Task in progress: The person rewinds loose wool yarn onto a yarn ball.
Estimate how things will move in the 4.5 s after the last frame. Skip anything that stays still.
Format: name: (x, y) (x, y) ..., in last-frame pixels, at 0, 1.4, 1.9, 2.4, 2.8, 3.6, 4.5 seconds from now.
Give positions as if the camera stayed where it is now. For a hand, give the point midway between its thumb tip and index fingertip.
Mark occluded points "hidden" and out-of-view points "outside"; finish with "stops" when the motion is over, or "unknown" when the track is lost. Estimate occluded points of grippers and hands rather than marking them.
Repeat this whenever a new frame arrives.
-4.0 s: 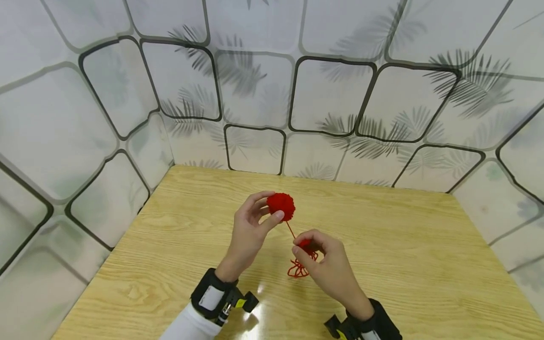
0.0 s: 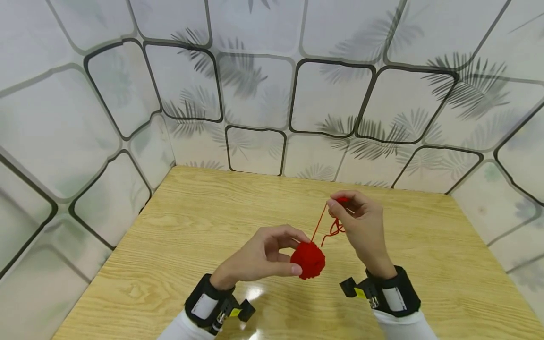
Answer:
red yarn ball: (308, 260) (281, 210) (299, 243) (304, 267) (296, 236) (285, 217) (299, 263)
loose red yarn: (338, 213) (319, 258) (350, 221) (338, 215) (325, 233) (315, 261) (335, 226)
left hand: (304, 253) (282, 210) (300, 242) (301, 259) (289, 232) (283, 216) (300, 258)
right hand: (330, 202) (304, 250) (335, 215) (328, 210) (315, 228) (298, 258) (325, 219)

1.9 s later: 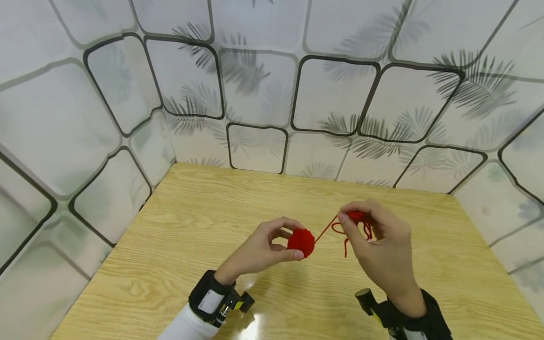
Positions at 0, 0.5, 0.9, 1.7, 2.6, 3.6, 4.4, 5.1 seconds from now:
red yarn ball: (301, 243) (307, 268) (298, 236) (287, 216) (301, 263) (276, 206) (281, 234) (291, 259)
loose red yarn: (354, 222) (342, 215) (328, 233) (318, 262) (338, 226) (317, 271) (385, 232) (359, 217)
left hand: (302, 242) (304, 259) (291, 232) (286, 215) (302, 258) (278, 204) (289, 233) (290, 253)
right hand: (339, 215) (331, 210) (317, 228) (300, 258) (328, 219) (301, 260) (382, 219) (358, 204)

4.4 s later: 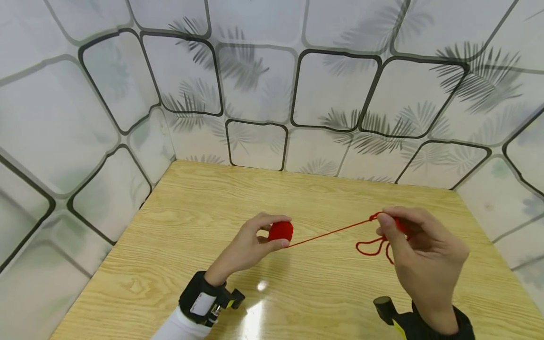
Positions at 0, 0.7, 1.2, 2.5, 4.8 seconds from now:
red yarn ball: (280, 232) (290, 258) (272, 198) (289, 279) (284, 287)
loose red yarn: (385, 231) (359, 215) (314, 251) (352, 213) (374, 191)
left hand: (289, 232) (289, 252) (267, 196) (288, 272) (288, 289)
right hand: (382, 218) (358, 202) (308, 241) (358, 210) (382, 187)

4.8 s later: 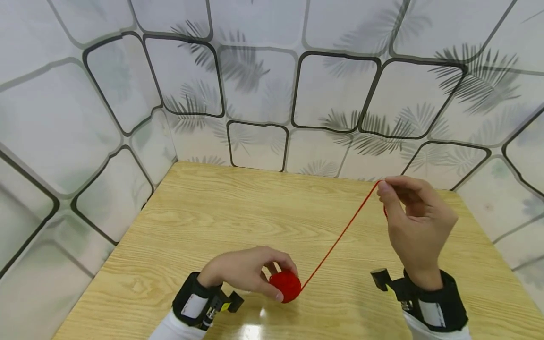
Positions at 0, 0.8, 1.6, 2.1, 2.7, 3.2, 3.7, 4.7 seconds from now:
red yarn ball: (285, 286) (283, 217) (289, 219) (305, 255) (296, 222) (298, 223) (298, 230) (304, 213)
loose red yarn: (374, 190) (318, 226) (315, 241) (310, 225) hidden hidden hidden hidden
left hand: (289, 288) (278, 215) (290, 218) (300, 248) (291, 219) (298, 228) (299, 236) (301, 211)
right hand: (382, 186) (325, 226) (317, 245) (314, 219) (304, 227) (300, 225) (295, 231) (303, 214)

